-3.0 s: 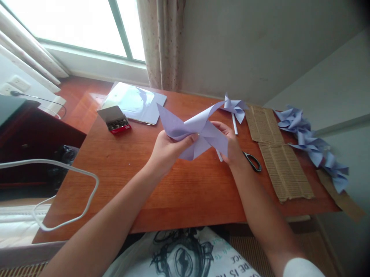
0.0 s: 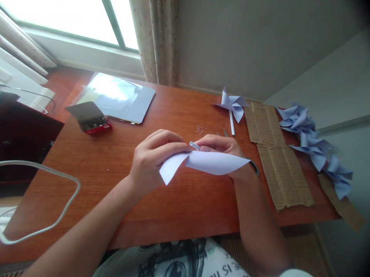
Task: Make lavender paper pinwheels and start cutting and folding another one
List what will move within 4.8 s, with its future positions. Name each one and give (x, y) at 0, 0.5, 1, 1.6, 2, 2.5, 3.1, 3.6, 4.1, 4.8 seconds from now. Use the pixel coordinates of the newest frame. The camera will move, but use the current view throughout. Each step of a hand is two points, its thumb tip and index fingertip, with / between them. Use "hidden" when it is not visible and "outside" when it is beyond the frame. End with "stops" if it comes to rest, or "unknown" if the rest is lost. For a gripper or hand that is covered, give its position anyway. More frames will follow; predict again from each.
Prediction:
lavender paper pinwheel head: (192, 160) (192, 160) (191, 161) (191, 161) (197, 172) (197, 172) (197, 167) (195, 174) (196, 174) (198, 164)
rolled lavender paper stick: (197, 148) (196, 148) (196, 148) (195, 149) (200, 159) (199, 159) (197, 157) (198, 160) (198, 161) (201, 170)
left hand: (190, 156)/(193, 153) (189, 155)/(194, 153) (189, 154)/(193, 154) (188, 156)/(192, 155) (196, 167)/(198, 164) (197, 170)/(197, 164) (195, 160)/(197, 160) (194, 170)/(196, 166) (193, 169)/(197, 166) (193, 160)/(194, 155)
right hand: (199, 149)/(195, 146) (199, 150)/(195, 146) (203, 157)/(197, 146) (205, 160)/(196, 149) (201, 160)/(199, 160) (201, 160)/(200, 162) (198, 159)/(197, 159) (200, 163)/(198, 161) (200, 163)/(197, 161) (200, 161)/(198, 157)

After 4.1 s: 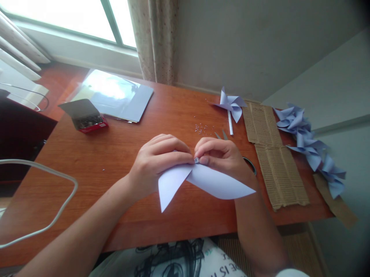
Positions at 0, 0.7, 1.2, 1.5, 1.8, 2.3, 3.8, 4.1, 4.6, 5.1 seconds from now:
lavender paper pinwheel head: (194, 175) (196, 164) (197, 135) (193, 135) (187, 136) (184, 138) (187, 137) (186, 140) (195, 131) (196, 132)
rolled lavender paper stick: (197, 161) (199, 170) (201, 176) (199, 172) (199, 162) (200, 166) hidden hidden (201, 168) (198, 168)
left hand: (192, 169)/(195, 166) (192, 160)/(193, 155) (170, 139)/(178, 134) (179, 149)/(189, 139) (185, 150)/(193, 140) (193, 157)/(191, 152) (199, 161)/(196, 147) (197, 159)/(196, 145) (191, 165)/(199, 136) (180, 160)/(194, 131)
right hand: (198, 163)/(196, 161) (199, 161)/(196, 157) (203, 138)/(197, 136) (196, 139)/(195, 134) (194, 138)/(193, 134) (193, 139)/(192, 139) (197, 140)/(195, 140) (197, 139)/(192, 135) (200, 137)/(199, 131) (195, 142)/(198, 132)

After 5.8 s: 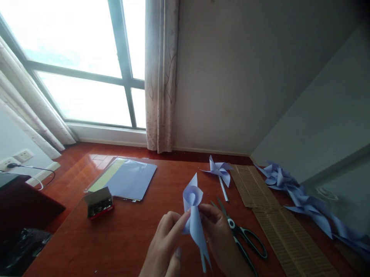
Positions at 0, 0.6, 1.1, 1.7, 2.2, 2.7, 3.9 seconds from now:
lavender paper pinwheel head: (194, 212) (196, 212) (206, 198) (184, 183) (170, 193) (172, 196) (184, 198)
rolled lavender paper stick: (202, 256) (203, 253) (203, 232) (189, 223) (180, 232) (180, 236) (188, 236)
left hand: (179, 246)/(190, 211) (178, 239)/(187, 210) (197, 264)/(200, 269) (189, 235)/(191, 240) (160, 218)/(163, 193) (169, 225)/(169, 197) (165, 230)/(177, 202)
right hand: (196, 213)/(194, 208) (200, 210)/(198, 206) (208, 207)/(206, 201) (188, 224)/(185, 223) (181, 236)/(177, 240) (179, 235)/(176, 242) (187, 236)/(188, 247)

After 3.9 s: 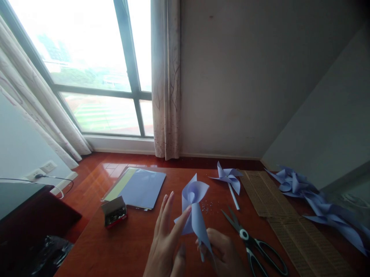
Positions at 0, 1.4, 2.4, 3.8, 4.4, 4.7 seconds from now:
lavender paper pinwheel head: (194, 206) (187, 200) (179, 206) (177, 214) (201, 235) (203, 237)
rolled lavender paper stick: (201, 246) (201, 231) (197, 235) (197, 233) hidden hidden
left hand: (178, 239)/(188, 211) (194, 231)/(192, 225) (195, 231)/(184, 237) (179, 221)/(176, 218) (195, 250)/(195, 240) (194, 254)/(195, 244)
right hand: (200, 246)/(201, 258) (204, 246)/(203, 251) (202, 256)/(203, 261) (208, 246)/(205, 245) (201, 248)/(198, 247) (201, 251)/(199, 246)

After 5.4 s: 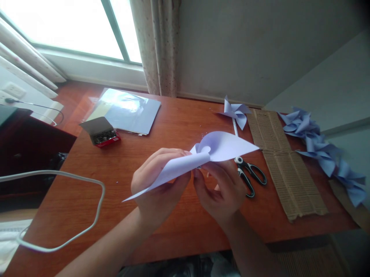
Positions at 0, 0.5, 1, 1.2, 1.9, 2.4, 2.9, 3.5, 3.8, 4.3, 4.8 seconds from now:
lavender paper pinwheel head: (199, 157) (202, 158) (201, 157) (183, 150) (196, 130) (192, 127) (188, 131) (191, 132) (189, 131) (193, 130) (188, 137)
rolled lavender paper stick: hidden hidden hidden (188, 161) (191, 173) (194, 174) (194, 167) (195, 165) (195, 169) (199, 168) (196, 171)
left hand: (191, 167)/(189, 161) (194, 166)/(193, 163) (192, 168)/(192, 161) (183, 158)/(182, 151) (156, 163)/(180, 134) (188, 169)/(188, 133) (184, 176)/(185, 136) (183, 176)/(184, 134) (182, 168)/(184, 135) (180, 163)/(185, 133) (176, 165)/(182, 133)
right hand: (198, 170)/(196, 166) (199, 168)/(197, 168) (199, 167)/(197, 168) (190, 169)/(190, 163) (193, 163)/(187, 162) (194, 162)/(186, 165) (193, 160)/(186, 166) (195, 159)/(186, 162) (193, 160)/(184, 160) (201, 161)/(191, 158) (193, 159)/(183, 159)

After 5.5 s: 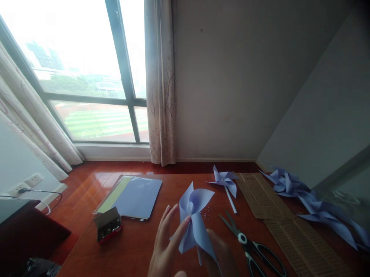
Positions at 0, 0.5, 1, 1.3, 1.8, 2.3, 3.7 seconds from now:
lavender paper pinwheel head: (194, 218) (190, 216) (187, 221) (183, 222) (179, 224) (177, 220) (196, 264)
rolled lavender paper stick: (199, 250) (200, 259) (199, 258) (197, 245) (195, 249) (194, 251) hidden
left hand: (185, 275)/(188, 222) (182, 259)/(184, 218) (184, 257)/(184, 220) (190, 256)/(182, 219) (188, 243)/(186, 226) (179, 243)/(176, 260) (188, 267)/(190, 263)
right hand: (200, 248)/(194, 255) (198, 246)/(195, 259) (196, 246)/(191, 258) (197, 247)/(193, 256) (195, 250)/(190, 259) (194, 252)/(190, 260) (200, 264)/outside

